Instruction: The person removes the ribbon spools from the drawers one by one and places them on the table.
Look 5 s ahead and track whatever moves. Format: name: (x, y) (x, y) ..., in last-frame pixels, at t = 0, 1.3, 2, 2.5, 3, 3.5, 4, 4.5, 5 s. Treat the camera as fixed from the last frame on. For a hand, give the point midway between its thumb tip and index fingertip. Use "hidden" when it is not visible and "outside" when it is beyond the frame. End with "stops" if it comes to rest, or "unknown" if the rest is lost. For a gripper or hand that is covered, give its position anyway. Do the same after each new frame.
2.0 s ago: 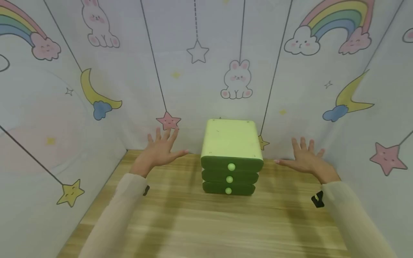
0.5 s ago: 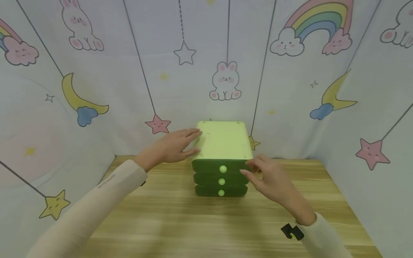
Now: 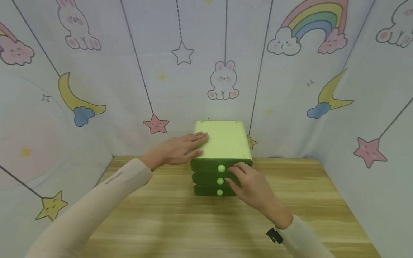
green drawer with round knob: (221, 166) (221, 166) (221, 168) (223, 174) (223, 176) (222, 180) (223, 183) (223, 185) (223, 187)
right hand: (223, 176) (215, 171) (216, 173) (217, 180) (217, 185) (217, 192) (217, 200) (217, 207) (218, 212)

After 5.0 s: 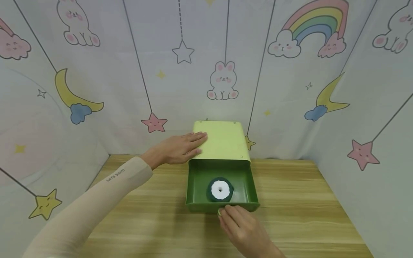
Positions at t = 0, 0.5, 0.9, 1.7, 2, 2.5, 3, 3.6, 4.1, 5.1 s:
right hand: (216, 212) (216, 215) (215, 216) (213, 213) (213, 213) (213, 216) (224, 208) (224, 191) (220, 187) (212, 194)

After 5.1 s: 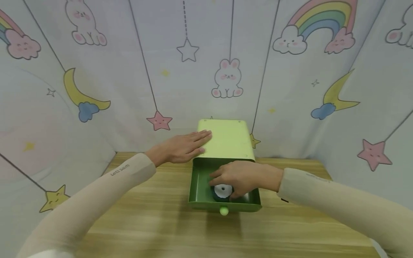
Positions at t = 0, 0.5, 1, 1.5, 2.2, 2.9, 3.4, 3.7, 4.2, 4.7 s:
dark green ribbon spool: (223, 190) (223, 191) (226, 188) (228, 180) (247, 170) (270, 156) (277, 155) (276, 159) (269, 164) (265, 170)
right hand: (216, 191) (216, 193) (218, 191) (221, 184) (238, 173) (259, 158) (268, 156) (267, 160) (260, 164) (258, 170)

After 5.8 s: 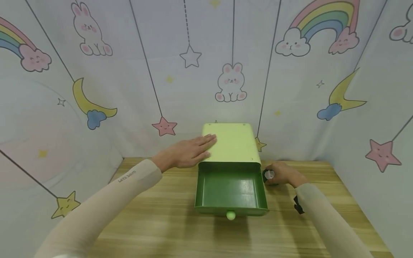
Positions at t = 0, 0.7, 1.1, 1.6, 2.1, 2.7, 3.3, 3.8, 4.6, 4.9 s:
right hand: (261, 178) (260, 170) (264, 163) (265, 160) (260, 166) (244, 187) (227, 210) (224, 216) stops

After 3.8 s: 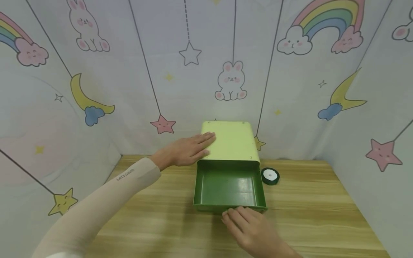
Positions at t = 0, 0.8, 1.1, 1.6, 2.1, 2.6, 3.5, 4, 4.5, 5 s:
green drawer with round knob: (229, 188) (229, 189) (229, 190) (229, 187) (229, 183) (228, 176) (228, 169) stops
right hand: (221, 216) (222, 216) (221, 216) (222, 207) (222, 194) (221, 182) (221, 172) (221, 171) (220, 172) (221, 182)

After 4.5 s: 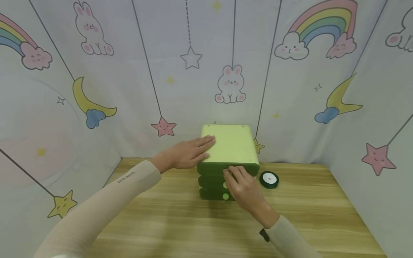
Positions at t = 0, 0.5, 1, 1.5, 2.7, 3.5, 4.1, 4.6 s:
green drawer with round knob: (225, 183) (225, 183) (225, 181) (223, 183) (229, 193) (228, 198) (229, 200) (230, 201)
right hand: (221, 173) (222, 182) (220, 184) (220, 185) (222, 196) (221, 206) (222, 214) (222, 219)

